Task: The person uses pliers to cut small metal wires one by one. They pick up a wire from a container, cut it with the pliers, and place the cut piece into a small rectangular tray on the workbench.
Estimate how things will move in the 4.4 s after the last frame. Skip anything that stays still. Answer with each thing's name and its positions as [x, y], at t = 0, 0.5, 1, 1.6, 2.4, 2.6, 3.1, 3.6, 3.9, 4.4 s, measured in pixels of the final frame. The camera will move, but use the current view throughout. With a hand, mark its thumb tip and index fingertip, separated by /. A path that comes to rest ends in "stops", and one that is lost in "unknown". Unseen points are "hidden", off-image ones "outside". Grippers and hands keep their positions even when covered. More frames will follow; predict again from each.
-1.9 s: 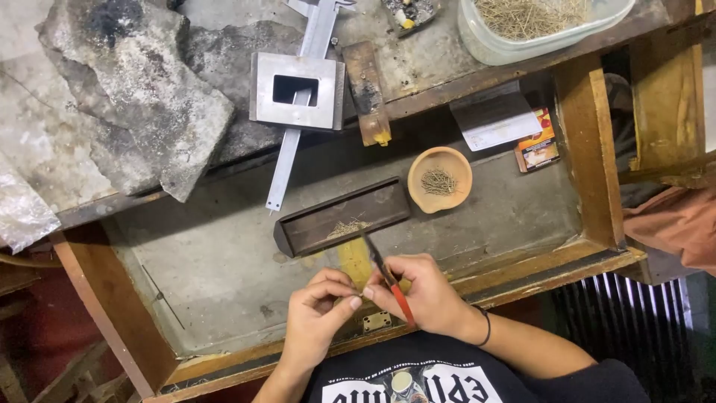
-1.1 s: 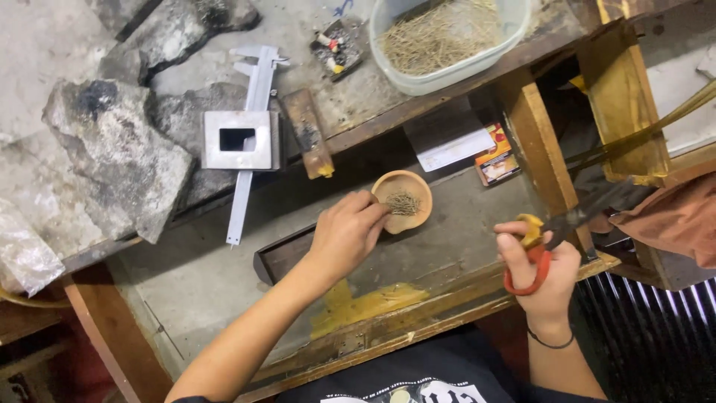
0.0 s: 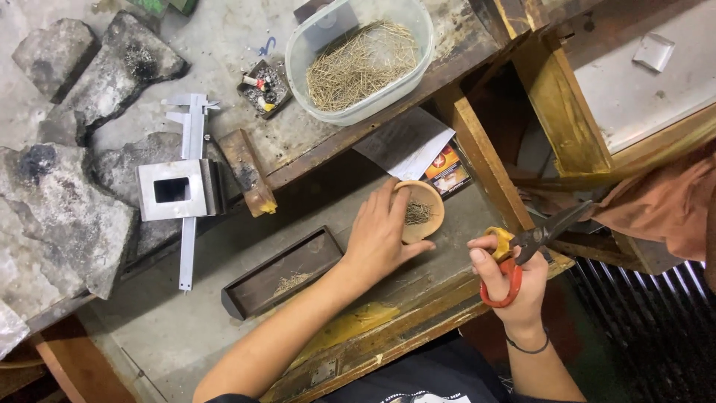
left hand: [434, 250]/[408, 190] [334, 327]/[335, 322] [378, 286]/[386, 278] [307, 334]/[305, 328] [346, 308]/[349, 305] [347, 310]/[354, 299] [351, 297]/[356, 290] [396, 278]/[390, 282] [388, 276]/[385, 272] [366, 292]/[377, 282]
right hand: [475, 250]/[471, 249] [473, 250]/[470, 251] [481, 246]/[486, 259] [477, 247]/[484, 267] [474, 244]/[479, 257] [473, 245]/[479, 260] [478, 247]/[482, 259] [478, 250]/[478, 256] [480, 249]/[485, 256] [479, 250]/[485, 261]

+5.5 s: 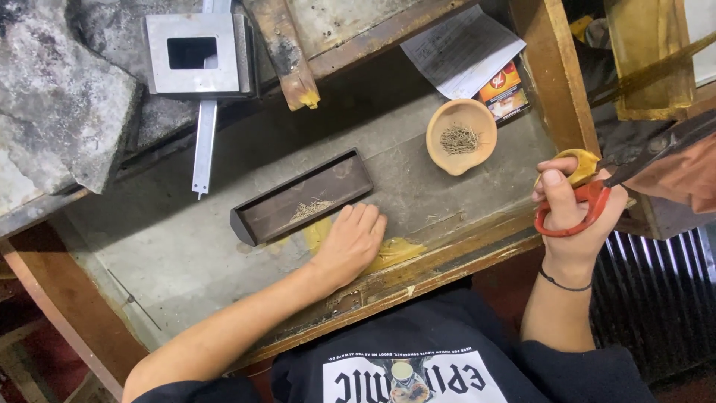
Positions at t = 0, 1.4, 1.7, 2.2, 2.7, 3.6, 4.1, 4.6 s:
shears with red and yellow handles: [604, 179] [624, 179] [620, 182] [597, 185] [625, 123] outside outside outside
left hand: [368, 225]/[374, 223] [388, 218]/[386, 222] [436, 211]/[428, 212] [432, 213]/[429, 210] [401, 259]/[404, 255] [410, 281]/[413, 273] [406, 274]/[412, 270] [399, 269]/[401, 265]
right hand: [550, 167]/[539, 178] [554, 178]/[545, 186] [556, 184]/[546, 185] [540, 192]/[537, 186] [563, 115]/[571, 118] outside outside outside

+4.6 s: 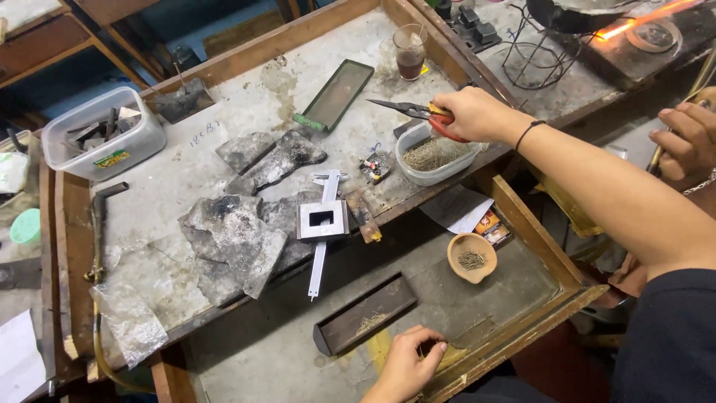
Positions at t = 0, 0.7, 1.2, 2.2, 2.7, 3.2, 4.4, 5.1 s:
shears with red and yellow handles: [421, 112] [419, 138] [375, 276] [371, 277] [374, 292] [377, 305] [395, 326] [399, 316]
left hand: [444, 343]/[446, 343] [400, 305]/[403, 296] [381, 313]/[387, 308] [337, 317]/[345, 325] unknown
right hand: [432, 126]/[454, 122] [431, 163]/[448, 157] [373, 300]/[392, 289] [367, 292]/[392, 282] [385, 285]/[384, 279] [392, 319]/[377, 293] [363, 314]/[382, 309] [370, 305]/[388, 303]

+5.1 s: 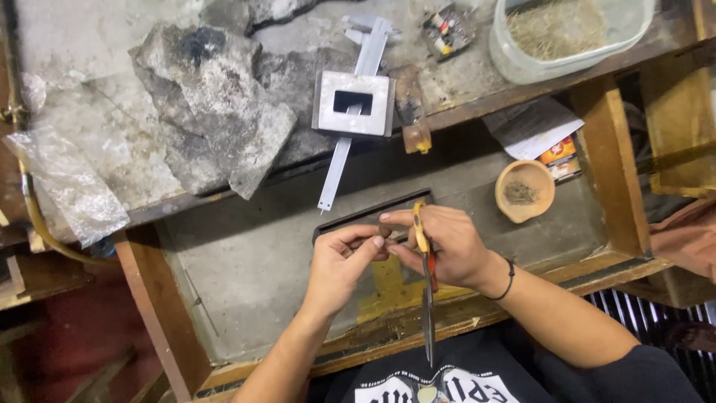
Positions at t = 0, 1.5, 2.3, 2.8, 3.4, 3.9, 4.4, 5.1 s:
shears with red and yellow handles: [427, 269] [422, 279] [410, 229] [383, 198] [379, 187] [415, 198] stops
thin metal wires: [387, 238] [390, 242] [365, 256] [339, 238] [333, 231] [327, 223] stops
left hand: [381, 237]/[387, 230] [387, 244]/[386, 232] [369, 263]/[367, 253] [341, 246]/[339, 242] [334, 241]/[332, 245] [327, 231]/[325, 238] stops
right hand: [390, 245]/[416, 249] [380, 253]/[405, 256] [369, 253]/[389, 248] [342, 225]/[359, 220] [338, 223]/[357, 216] [376, 222]/[392, 221] stops

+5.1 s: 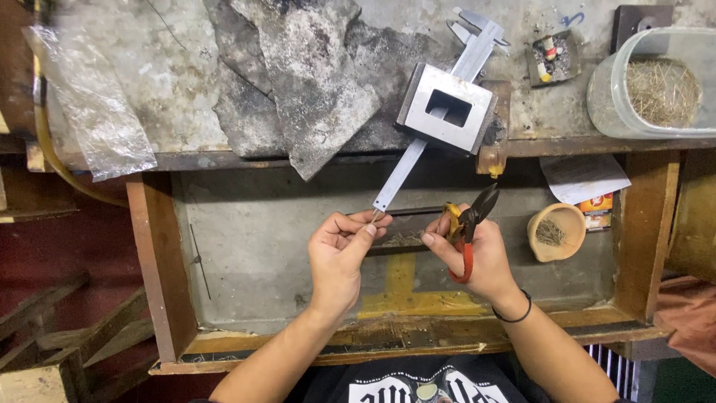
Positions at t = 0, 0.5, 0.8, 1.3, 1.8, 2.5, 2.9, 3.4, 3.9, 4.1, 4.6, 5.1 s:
shears with red and yellow handles: [469, 224] [471, 224] [471, 228] [470, 239] [452, 236] [452, 244] [438, 257] [433, 250] [428, 249] [427, 249] [428, 247] [425, 258]
right hand: [424, 234]/[439, 236] [424, 233]/[437, 233] [433, 239]/[442, 221] [452, 248]/[474, 240] [446, 251]/[468, 244] [443, 263]/[462, 250] [432, 286]/[446, 273] [430, 277]/[453, 272] [417, 273]/[446, 266] [418, 271]/[445, 265] [418, 273]/[448, 270] [420, 283]/[448, 283]

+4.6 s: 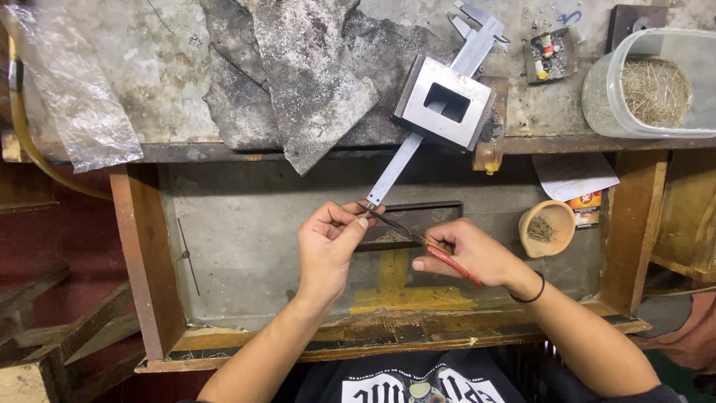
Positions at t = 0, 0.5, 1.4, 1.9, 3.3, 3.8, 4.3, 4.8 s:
shears with red and yellow handles: [425, 242] [422, 253] [430, 273] [429, 274] [630, 253] [617, 285] [615, 301] [561, 296]
thin metal wires: [367, 213] [368, 226] [386, 247] [393, 251] hidden hidden hidden hidden
left hand: [367, 219]/[358, 223] [370, 231]/[359, 235] [385, 250]/[375, 255] [392, 255]/[384, 260] [534, 244]/[533, 244] [570, 233]/[586, 221] [668, 116]/[679, 94] [660, 110]/[673, 92]
right hand: [415, 267]/[445, 265] [416, 277]/[445, 277] [425, 296]/[451, 296] [426, 295]/[451, 297] [614, 258]/[622, 258] [622, 279]/[649, 284] [620, 328]/[612, 298] [571, 302]/[584, 289]

